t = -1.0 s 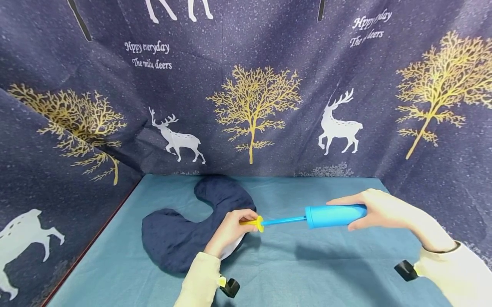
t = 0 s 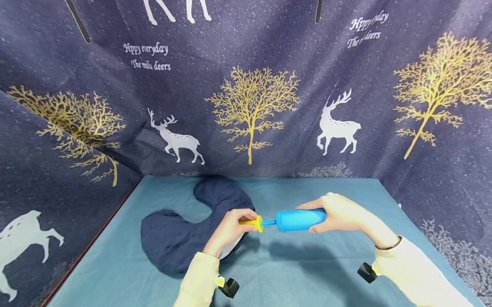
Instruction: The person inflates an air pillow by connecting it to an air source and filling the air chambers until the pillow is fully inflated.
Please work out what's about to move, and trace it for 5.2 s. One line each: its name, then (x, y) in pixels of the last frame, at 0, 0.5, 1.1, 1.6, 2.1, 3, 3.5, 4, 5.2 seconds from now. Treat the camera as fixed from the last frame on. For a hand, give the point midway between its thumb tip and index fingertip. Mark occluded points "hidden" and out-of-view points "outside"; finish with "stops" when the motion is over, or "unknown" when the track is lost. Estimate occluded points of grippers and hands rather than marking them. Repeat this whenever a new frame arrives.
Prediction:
blue hand air pump with yellow nozzle: (293, 220) (277, 222) (297, 223) (323, 222) (319, 221) (279, 223) (292, 224) (316, 221) (289, 223)
right hand: (303, 221) (285, 224) (312, 225) (341, 224) (335, 224) (288, 226) (304, 226) (331, 223) (299, 225)

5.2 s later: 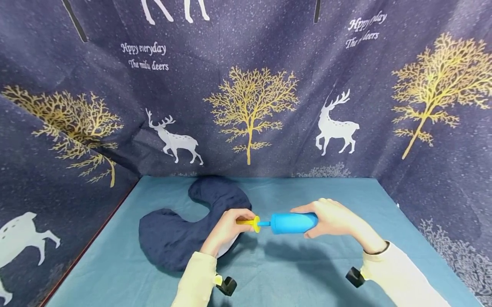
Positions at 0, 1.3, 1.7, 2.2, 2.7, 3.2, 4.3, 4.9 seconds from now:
blue hand air pump with yellow nozzle: (288, 223) (303, 226) (324, 223) (307, 224) (285, 223) (275, 224) (323, 224) (307, 225)
right hand: (298, 225) (316, 229) (339, 228) (321, 227) (296, 225) (284, 227) (338, 228) (319, 228)

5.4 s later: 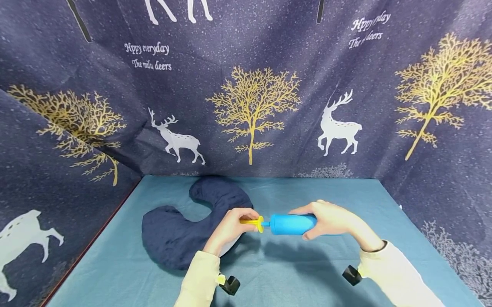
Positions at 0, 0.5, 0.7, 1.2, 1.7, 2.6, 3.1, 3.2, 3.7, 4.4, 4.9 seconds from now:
blue hand air pump with yellow nozzle: (287, 224) (279, 226) (286, 226) (308, 227) (328, 226) (293, 227) (279, 228) (280, 228) (305, 228) (323, 227) (303, 226)
right hand: (296, 227) (287, 230) (294, 230) (320, 230) (341, 229) (303, 229) (286, 232) (287, 232) (316, 231) (335, 230) (312, 229)

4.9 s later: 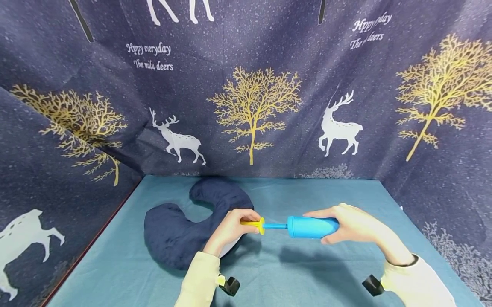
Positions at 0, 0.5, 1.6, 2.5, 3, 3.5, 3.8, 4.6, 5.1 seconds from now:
blue hand air pump with yellow nozzle: (304, 227) (282, 225) (318, 229) (307, 228) (284, 226) (287, 227) (301, 227) (326, 226) (304, 227)
right hand: (313, 230) (290, 228) (331, 231) (316, 231) (291, 229) (293, 230) (310, 230) (339, 229) (314, 230)

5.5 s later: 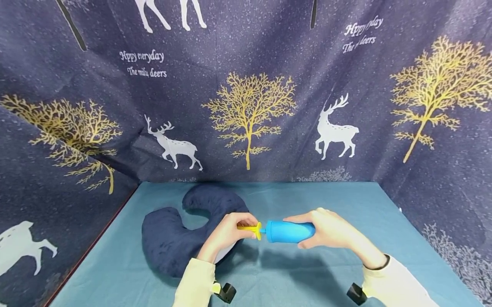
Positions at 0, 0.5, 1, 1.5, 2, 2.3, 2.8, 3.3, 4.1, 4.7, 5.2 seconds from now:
blue hand air pump with yellow nozzle: (284, 232) (286, 234) (313, 232) (327, 233) (304, 232) (292, 231) (277, 230) (302, 230) (325, 230) (297, 228) (278, 228)
right hand: (291, 235) (293, 237) (326, 236) (340, 236) (314, 235) (299, 234) (284, 234) (312, 234) (338, 233) (306, 231) (285, 231)

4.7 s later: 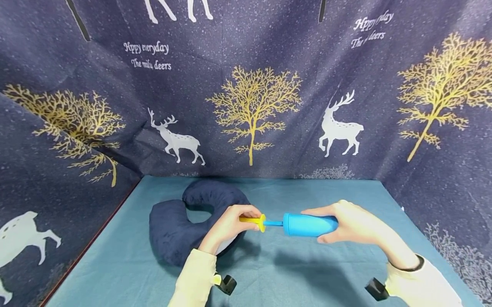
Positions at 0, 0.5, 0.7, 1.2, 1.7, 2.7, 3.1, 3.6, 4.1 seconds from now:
blue hand air pump with yellow nozzle: (301, 225) (282, 225) (282, 225) (309, 228) (338, 231) (300, 227) (283, 225) (297, 228) (326, 231)
right hand: (310, 228) (288, 228) (289, 228) (319, 232) (352, 234) (308, 230) (289, 229) (305, 231) (339, 235)

